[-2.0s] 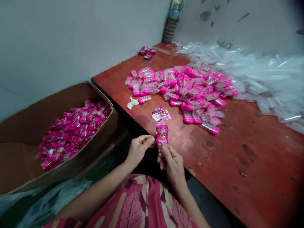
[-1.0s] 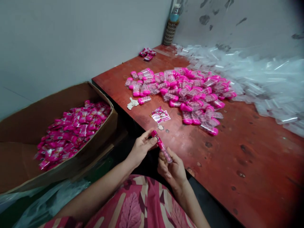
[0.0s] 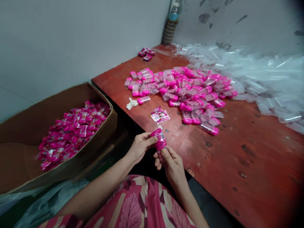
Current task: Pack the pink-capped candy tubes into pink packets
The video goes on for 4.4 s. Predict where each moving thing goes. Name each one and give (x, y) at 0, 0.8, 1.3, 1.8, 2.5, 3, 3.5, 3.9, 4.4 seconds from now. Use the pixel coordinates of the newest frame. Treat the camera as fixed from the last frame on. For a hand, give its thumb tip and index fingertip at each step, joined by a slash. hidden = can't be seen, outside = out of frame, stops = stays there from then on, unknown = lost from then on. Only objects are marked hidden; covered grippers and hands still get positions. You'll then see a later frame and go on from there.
pink-capped candy tube: (161, 148) (160, 150) (159, 152) (156, 158) (180, 139) (182, 137) stops
pink printed packet: (159, 138) (158, 141) (157, 139) (156, 140) (158, 130) (166, 136) (167, 138) (163, 135) (151, 130)
left hand: (156, 136)/(158, 137) (159, 138)/(158, 140) (156, 138)/(157, 138) (158, 136)/(157, 140) (159, 130)/(161, 128) (159, 134)/(162, 134) (160, 142)/(165, 140) (152, 135)/(156, 131) (151, 129)/(153, 131)
right hand: (162, 150)/(158, 152) (160, 151)/(156, 154) (161, 151)/(158, 155) (158, 154)/(155, 157) (173, 144)/(171, 138) (171, 143)/(169, 141) (175, 139)/(172, 138) (171, 140)/(170, 139) (172, 149)/(169, 148)

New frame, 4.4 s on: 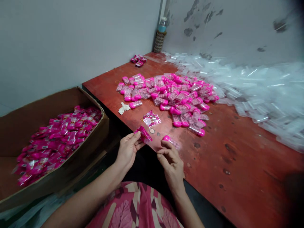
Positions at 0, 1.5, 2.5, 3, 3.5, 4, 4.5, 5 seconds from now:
pink-capped candy tube: (172, 142) (160, 149) (160, 147) (160, 146) (161, 144) (160, 143) (153, 143) hidden
pink printed packet: (143, 134) (152, 135) (153, 132) (156, 132) (158, 134) (157, 135) (152, 139) hidden
left hand: (143, 134)/(145, 135) (149, 132)/(148, 134) (152, 132)/(153, 133) (160, 138)/(160, 140) (163, 141)/(164, 145) (160, 142)/(161, 149) (158, 149)/(158, 153) (136, 121)/(136, 114)
right hand: (163, 152)/(161, 152) (160, 153)/(160, 152) (158, 151)/(159, 151) (159, 151)/(160, 152) (159, 150)/(162, 151) (158, 150)/(160, 150) (159, 148)/(161, 150) (158, 143)/(158, 147)

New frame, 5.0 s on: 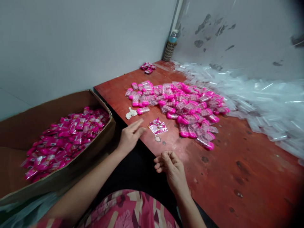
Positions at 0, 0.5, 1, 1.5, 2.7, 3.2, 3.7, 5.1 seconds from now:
pink-capped candy tube: (205, 143) (205, 143) (205, 143) (205, 143) (206, 153) (210, 158) (185, 155) (163, 156)
pink printed packet: hidden (156, 127) (161, 138) (161, 144) (163, 150) (159, 148) (155, 147) (161, 144)
left hand: (143, 128)/(143, 121) (158, 131)/(162, 129) (136, 117)/(134, 109) (156, 140)/(156, 139) (166, 151)/(162, 153) unknown
right hand: (164, 153)/(163, 157) (171, 142)/(171, 143) (165, 135)/(169, 130) (164, 141)/(166, 134) (205, 156)/(216, 153) (206, 162)/(201, 156) (187, 160)/(189, 157) (165, 160)/(162, 161)

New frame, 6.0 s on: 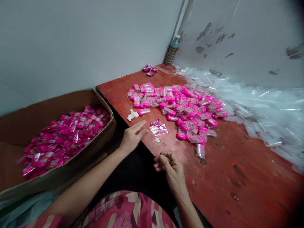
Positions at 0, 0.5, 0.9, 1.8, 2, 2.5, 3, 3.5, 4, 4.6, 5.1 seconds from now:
pink-capped candy tube: (200, 149) (200, 149) (200, 149) (200, 149) (200, 149) (208, 156) (165, 158) (163, 154) (165, 154) (159, 152) (99, 122)
pink printed packet: hidden (161, 129) (163, 137) (150, 141) (150, 142) (155, 139) (158, 140) (161, 139) (163, 140) (156, 139) (97, 122)
left hand: (146, 130)/(146, 121) (159, 132)/(163, 128) (158, 136)/(159, 135) (149, 140)/(150, 142) (149, 143)/(149, 143) (154, 139)/(153, 140) (157, 138)/(157, 141) (160, 139)/(160, 147) (168, 148)/(167, 153) (161, 147)/(162, 151) (124, 127)/(130, 122)
right hand: (163, 155)/(162, 155) (172, 145)/(172, 141) (165, 135)/(169, 129) (162, 133)/(163, 129) (171, 136)/(173, 129) (207, 162)/(209, 167) (163, 163)/(159, 169) (161, 159)/(157, 164) (164, 159)/(161, 164) (163, 161)/(161, 156) (166, 153)/(164, 154)

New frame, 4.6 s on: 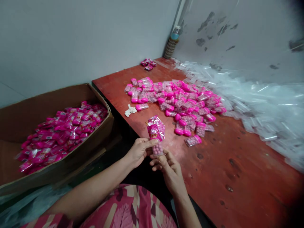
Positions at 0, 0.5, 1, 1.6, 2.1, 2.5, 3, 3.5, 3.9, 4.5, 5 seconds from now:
pink-capped candy tube: (157, 146) (95, 116) hidden hidden hidden hidden hidden hidden hidden hidden hidden
pink printed packet: (154, 134) (92, 116) hidden hidden hidden hidden hidden hidden hidden hidden hidden
pink-capped candy tube: (193, 141) (193, 141) (193, 141) (197, 141) (199, 141) (164, 129) (159, 150) (160, 150) (158, 148) (155, 148) (156, 147)
pink printed packet: hidden hidden (161, 132) (161, 141) (157, 136) (151, 135) (148, 132) (154, 135) stops
left hand: (158, 142)/(160, 146) (121, 122)/(127, 117) (161, 137)/(164, 133) (162, 140)/(161, 143) (158, 134)/(157, 137) (150, 133)/(151, 137) (148, 130)/(148, 132) (154, 133)/(154, 136) (158, 137)/(158, 138) (158, 139)/(157, 143) (158, 142)/(159, 146)
right hand: (161, 156)/(158, 150) (163, 148)/(162, 149) (171, 139)/(171, 135) (186, 135)/(191, 138) (191, 143)/(192, 143) (161, 132)/(164, 132) (159, 149)/(155, 154) (158, 150)/(155, 153) (157, 149)/(154, 154) (159, 150)/(158, 148) (158, 152)/(159, 150)

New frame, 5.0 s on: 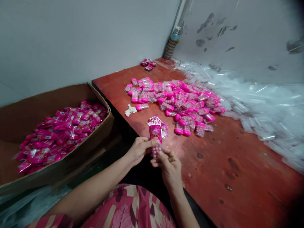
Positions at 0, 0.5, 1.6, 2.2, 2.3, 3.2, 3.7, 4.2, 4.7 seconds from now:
pink printed packet: (155, 134) (151, 139) hidden hidden hidden hidden hidden hidden hidden
pink-capped candy tube: (200, 129) (200, 129) (200, 129) (201, 127) (201, 128) (163, 147) (166, 144) (151, 137) hidden
pink printed packet: hidden hidden (167, 136) (157, 138) (155, 135) (162, 132) (165, 137) (150, 134) hidden
left hand: (159, 141)/(159, 145) (154, 146)/(154, 151) (165, 138)/(165, 132) (158, 134)/(156, 137) (155, 131)/(154, 133) (162, 134)/(162, 139) (168, 143)/(167, 148) (149, 139)/(150, 142) (162, 135)/(163, 127)
right hand: (159, 151)/(159, 149) (155, 151)/(158, 148) (172, 135)/(174, 131) (198, 130)/(203, 131) (203, 132)/(204, 134) (162, 151)/(158, 154) (165, 149)/(161, 152) (161, 147)/(162, 145) (168, 145)/(167, 148)

